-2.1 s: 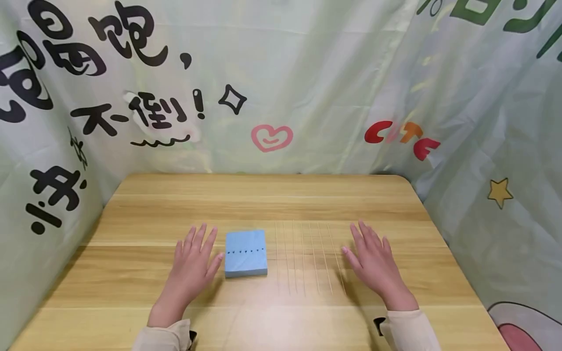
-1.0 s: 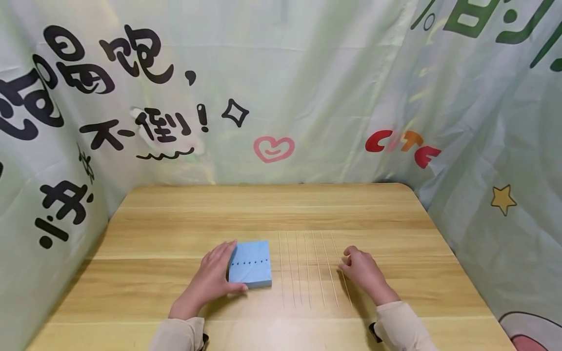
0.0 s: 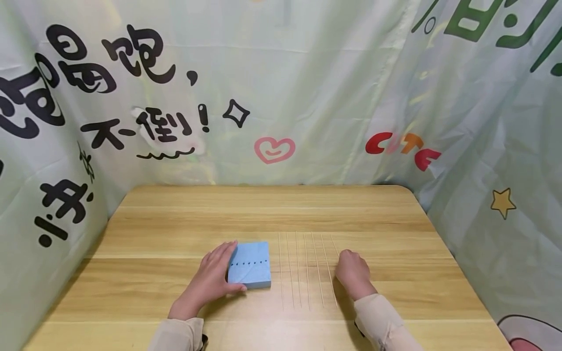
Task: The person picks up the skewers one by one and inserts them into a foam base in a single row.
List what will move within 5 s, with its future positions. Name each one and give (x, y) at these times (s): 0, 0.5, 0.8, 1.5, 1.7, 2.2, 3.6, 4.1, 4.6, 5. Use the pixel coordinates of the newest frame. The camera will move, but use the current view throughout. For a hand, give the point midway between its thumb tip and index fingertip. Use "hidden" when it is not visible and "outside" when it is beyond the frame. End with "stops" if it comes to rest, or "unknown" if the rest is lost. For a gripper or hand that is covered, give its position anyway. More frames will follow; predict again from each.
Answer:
thin bamboo skewer: (339, 269) (343, 267) (344, 256) (349, 236) (348, 235) (323, 233) (235, 238) (230, 245) (227, 251) (227, 255)
right hand: (350, 269) (349, 270) (355, 265) (355, 235) (355, 234) (329, 231) (235, 243) (232, 247) (229, 255) (230, 259)

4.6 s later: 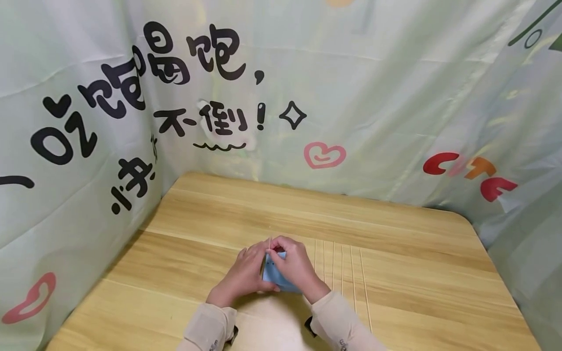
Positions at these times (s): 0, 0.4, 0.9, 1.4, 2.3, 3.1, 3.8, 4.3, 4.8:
thin bamboo skewer: (365, 290) (365, 290) (365, 290) (365, 290) (365, 290) (369, 286) (370, 284) (376, 284) (374, 269)
right hand: (272, 253) (272, 256) (272, 256) (306, 253) (371, 263) (372, 281) (383, 287) (380, 288) (380, 268)

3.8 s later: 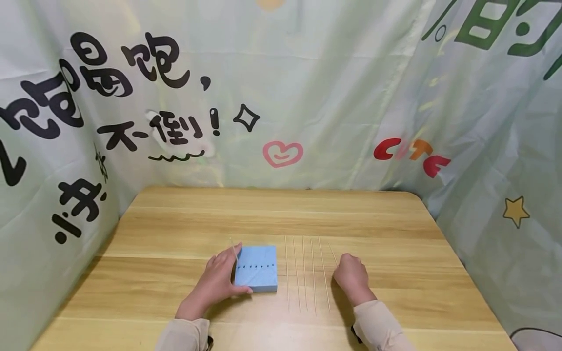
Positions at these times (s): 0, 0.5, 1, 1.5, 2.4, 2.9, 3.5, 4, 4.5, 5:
thin bamboo skewer: (337, 273) (342, 272) (338, 259) (335, 244) (301, 238) (274, 237) (250, 240) (242, 244) (239, 251) (241, 251)
right hand: (349, 274) (346, 275) (344, 256) (338, 247) (305, 233) (278, 236) (250, 242) (244, 243) (242, 253) (243, 256)

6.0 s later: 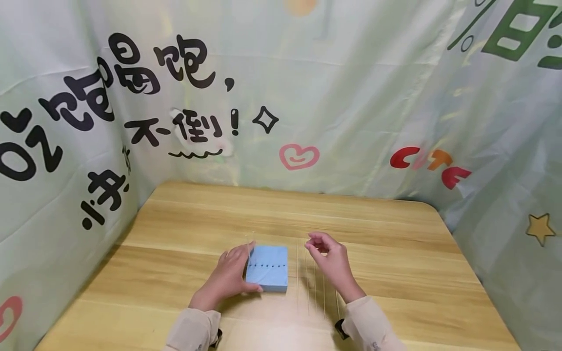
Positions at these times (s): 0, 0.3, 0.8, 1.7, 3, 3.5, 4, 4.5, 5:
thin bamboo skewer: (335, 282) (335, 282) (335, 282) (337, 279) (343, 273) (346, 253) (341, 240) (319, 243) (289, 245)
right hand: (311, 242) (327, 246) (342, 258) (343, 273) (348, 276) (350, 255) (343, 244) (324, 245) (293, 247)

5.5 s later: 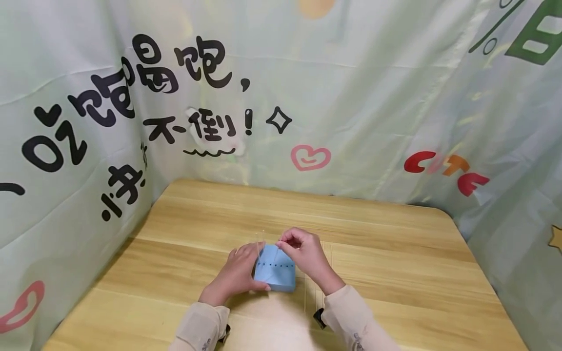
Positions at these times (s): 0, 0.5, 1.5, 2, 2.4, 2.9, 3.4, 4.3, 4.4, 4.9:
thin bamboo skewer: (332, 277) (332, 277) (332, 277) (332, 277) (332, 277) (332, 277) (332, 277) (334, 281) (334, 281) (341, 284)
right hand: (283, 246) (280, 244) (275, 256) (280, 255) (299, 255) (327, 257) (338, 262) (339, 274) (341, 274) (348, 275)

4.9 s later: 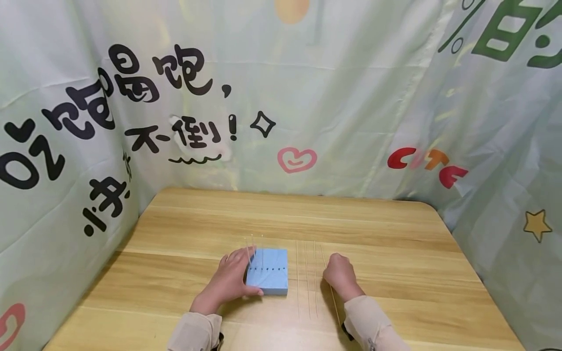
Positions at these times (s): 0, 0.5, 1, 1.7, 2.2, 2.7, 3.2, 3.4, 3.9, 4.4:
thin bamboo skewer: (330, 283) (329, 275) (334, 265) (327, 244) (308, 241) (291, 239) (270, 238) (270, 238) (267, 245) (265, 248)
right hand: (338, 273) (335, 274) (340, 257) (331, 245) (312, 242) (295, 240) (274, 242) (274, 242) (272, 247) (270, 253)

